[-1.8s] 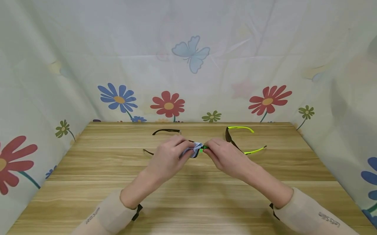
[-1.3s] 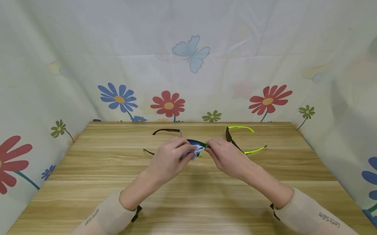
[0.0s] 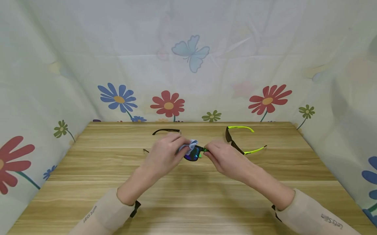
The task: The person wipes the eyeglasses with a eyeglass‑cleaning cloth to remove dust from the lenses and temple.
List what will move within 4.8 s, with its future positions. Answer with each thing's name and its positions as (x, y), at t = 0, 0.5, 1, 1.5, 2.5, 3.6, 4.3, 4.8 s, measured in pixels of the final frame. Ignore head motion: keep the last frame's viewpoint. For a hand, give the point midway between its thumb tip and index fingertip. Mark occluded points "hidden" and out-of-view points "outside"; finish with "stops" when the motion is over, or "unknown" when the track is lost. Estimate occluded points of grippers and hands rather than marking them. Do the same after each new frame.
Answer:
light blue cleaning cloth: (190, 146) (197, 151) (191, 150) (180, 143) stops
left hand: (193, 146) (198, 151) (194, 150) (183, 143) stops
right hand: (207, 154) (207, 152) (209, 150) (213, 148) stops

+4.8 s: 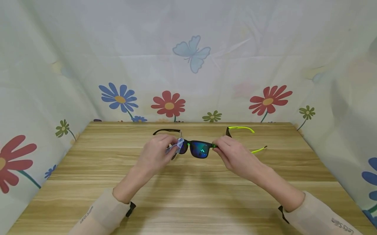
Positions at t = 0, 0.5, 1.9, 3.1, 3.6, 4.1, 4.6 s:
black sunglasses with green temples: (190, 146) (189, 149) (192, 156) (192, 156) (193, 157) (193, 155) (192, 154)
light blue cleaning cloth: (178, 144) (182, 144) (186, 158) (189, 157) (191, 160) (191, 159) (193, 157)
left hand: (181, 144) (185, 145) (191, 156) (190, 155) (190, 157) (190, 157) (195, 158)

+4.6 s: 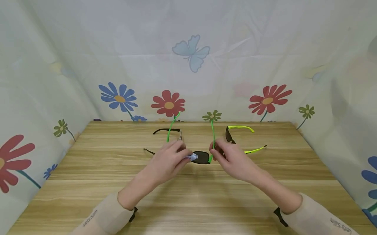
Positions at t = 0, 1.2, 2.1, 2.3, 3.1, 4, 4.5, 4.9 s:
black sunglasses with green temples: (191, 153) (185, 156) (184, 160) (184, 159) (184, 159) (183, 160) (184, 159) (189, 158)
light blue cleaning cloth: (193, 157) (201, 160) (199, 160) (199, 160) (200, 164) (199, 163) (199, 165) (196, 158)
left hand: (195, 157) (202, 161) (200, 159) (201, 161) (201, 164) (200, 161) (199, 163) (195, 158)
right hand: (213, 152) (207, 155) (205, 159) (205, 159) (206, 158) (204, 159) (204, 160) (209, 157)

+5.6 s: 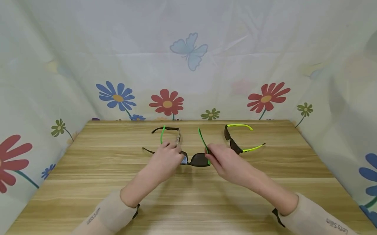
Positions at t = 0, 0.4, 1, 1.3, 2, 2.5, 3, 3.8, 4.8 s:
black sunglasses with green temples: (189, 157) (188, 158) (188, 159) (190, 159) (193, 157) (193, 157) (195, 156) (205, 153) (207, 157)
light blue cleaning cloth: (184, 159) (182, 158) (184, 161) (183, 161) (186, 158) (189, 159) (189, 159) (192, 157) (191, 164)
left hand: (182, 159) (177, 159) (183, 161) (181, 160) (181, 158) (186, 159) (185, 160) (188, 153) (187, 159)
right hand: (209, 156) (208, 158) (207, 156) (208, 154) (210, 149) (209, 149) (213, 147) (222, 140) (222, 140)

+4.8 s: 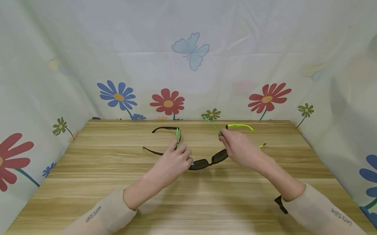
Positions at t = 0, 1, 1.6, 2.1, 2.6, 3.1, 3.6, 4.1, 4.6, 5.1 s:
light blue cleaning cloth: (191, 164) (200, 173) (200, 171) (197, 168) (198, 172) (199, 174) (198, 176) (186, 173) (169, 163) (184, 169)
left hand: (188, 159) (198, 165) (198, 165) (196, 164) (197, 168) (201, 173) (200, 174) (188, 173) (172, 164) (187, 169)
right hand: (223, 140) (226, 137) (223, 136) (216, 157) (219, 161) (219, 160) (218, 160) (220, 161) stops

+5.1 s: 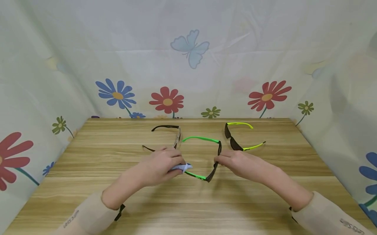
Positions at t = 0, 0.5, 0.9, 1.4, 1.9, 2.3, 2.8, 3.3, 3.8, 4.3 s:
black sunglasses with green temples: (210, 159) (208, 159) (206, 160) (207, 160) (208, 161) (209, 162) (211, 163) (210, 167) (205, 170) (200, 175)
light blue cleaning cloth: (183, 168) (195, 174) (197, 178) (194, 177) (184, 175) (176, 172) (167, 157) (172, 150) (179, 146) (189, 147)
left hand: (187, 168) (197, 174) (200, 178) (196, 178) (187, 175) (179, 171) (170, 157) (177, 152) (183, 149) (192, 150)
right hand: (220, 162) (218, 163) (216, 164) (217, 164) (219, 166) (219, 166) (224, 164) (223, 166) (217, 172) (213, 174)

